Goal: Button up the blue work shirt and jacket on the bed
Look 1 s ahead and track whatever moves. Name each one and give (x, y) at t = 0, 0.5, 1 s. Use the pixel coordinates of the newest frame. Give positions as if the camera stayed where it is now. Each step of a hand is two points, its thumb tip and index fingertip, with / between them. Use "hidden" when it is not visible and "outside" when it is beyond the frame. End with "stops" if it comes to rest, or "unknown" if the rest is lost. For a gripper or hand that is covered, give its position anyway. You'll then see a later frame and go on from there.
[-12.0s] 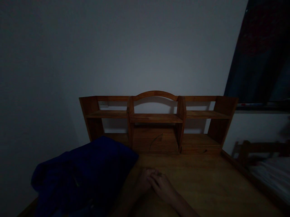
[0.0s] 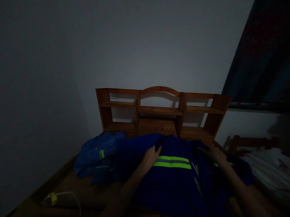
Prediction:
left hand: (161, 147)/(155, 141) (114, 128)/(107, 125) (161, 147)/(159, 144)

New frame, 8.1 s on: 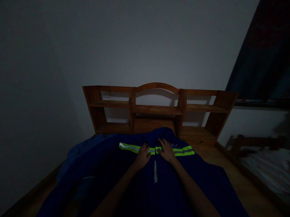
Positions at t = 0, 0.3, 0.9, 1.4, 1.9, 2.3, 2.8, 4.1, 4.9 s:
dark blue work jacket with reflective stripe: (155, 174) (155, 172) (155, 172) (155, 172) (155, 175) (155, 176) (155, 176) (155, 176) (156, 182)
left hand: (150, 153)/(151, 146) (152, 157)/(153, 153) (153, 155)/(153, 155) (156, 156)/(155, 156) (156, 155)/(155, 155) (156, 156)/(154, 156) (156, 156)/(153, 156) (155, 159)/(156, 151) (154, 164)/(156, 162)
right hand: (160, 149)/(159, 139) (161, 156)/(157, 154) (161, 157)/(157, 157) (158, 156)/(157, 156) (158, 157)/(158, 156) (159, 159)/(157, 158) (158, 157)/(157, 156) (162, 158)/(159, 155) (182, 172)/(178, 167)

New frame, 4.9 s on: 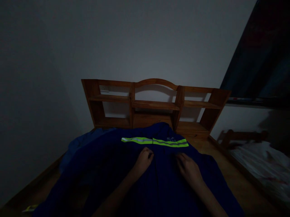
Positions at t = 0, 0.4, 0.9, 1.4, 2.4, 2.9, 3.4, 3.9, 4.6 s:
dark blue work jacket with reflective stripe: (155, 169) (155, 168) (157, 168) (157, 168) (156, 171) (157, 171) (157, 171) (156, 173) (159, 155)
left hand: (153, 153)/(155, 152) (153, 166)/(156, 166) (153, 167)/(155, 165) (156, 166)/(159, 167) (157, 167)/(157, 168) (157, 170)/(157, 171) (160, 170)/(159, 169) (119, 139)/(113, 133) (113, 115)/(112, 114)
right hand: (178, 159)/(175, 155) (164, 170)/(160, 169) (166, 169)/(160, 163) (164, 169)/(159, 163) (163, 168)/(161, 168) (163, 168)/(161, 169) (163, 166)/(161, 171) (207, 150)/(207, 149) (204, 123)/(204, 124)

